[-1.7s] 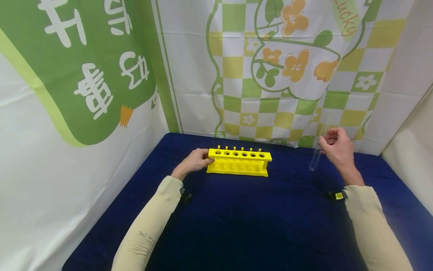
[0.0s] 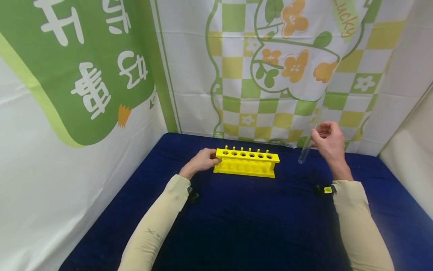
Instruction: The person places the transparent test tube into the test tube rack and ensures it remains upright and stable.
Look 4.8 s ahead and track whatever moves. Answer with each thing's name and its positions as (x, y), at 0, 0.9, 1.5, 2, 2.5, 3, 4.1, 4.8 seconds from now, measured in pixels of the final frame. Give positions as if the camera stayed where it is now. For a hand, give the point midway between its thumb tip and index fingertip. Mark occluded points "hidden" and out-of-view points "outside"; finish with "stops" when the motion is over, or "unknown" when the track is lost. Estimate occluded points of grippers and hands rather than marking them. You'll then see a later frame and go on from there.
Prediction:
yellow test tube rack: (246, 163) (251, 162) (253, 162) (256, 162) stops
transparent test tube: (311, 137) (313, 135) (309, 133) (308, 132) (306, 132) (304, 132) (297, 132) (293, 133)
left hand: (215, 159) (220, 158) (222, 158) (225, 157) stops
right hand: (307, 129) (309, 127) (304, 127) (303, 126) (301, 126) (298, 126) (292, 127) (287, 129)

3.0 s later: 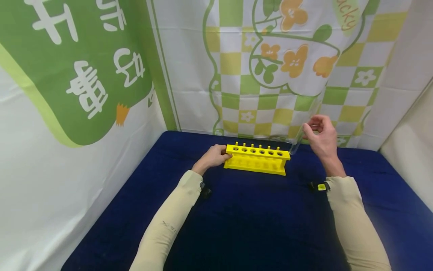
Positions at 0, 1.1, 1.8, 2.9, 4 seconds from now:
transparent test tube: (304, 128) (297, 128) (293, 130) (288, 135) (285, 138)
right hand: (298, 122) (292, 124) (287, 125) (283, 127) (279, 133)

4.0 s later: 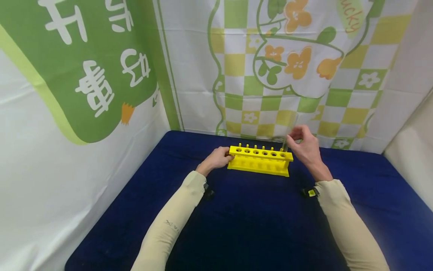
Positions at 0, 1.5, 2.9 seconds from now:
right hand: (282, 134) (278, 142) (278, 146)

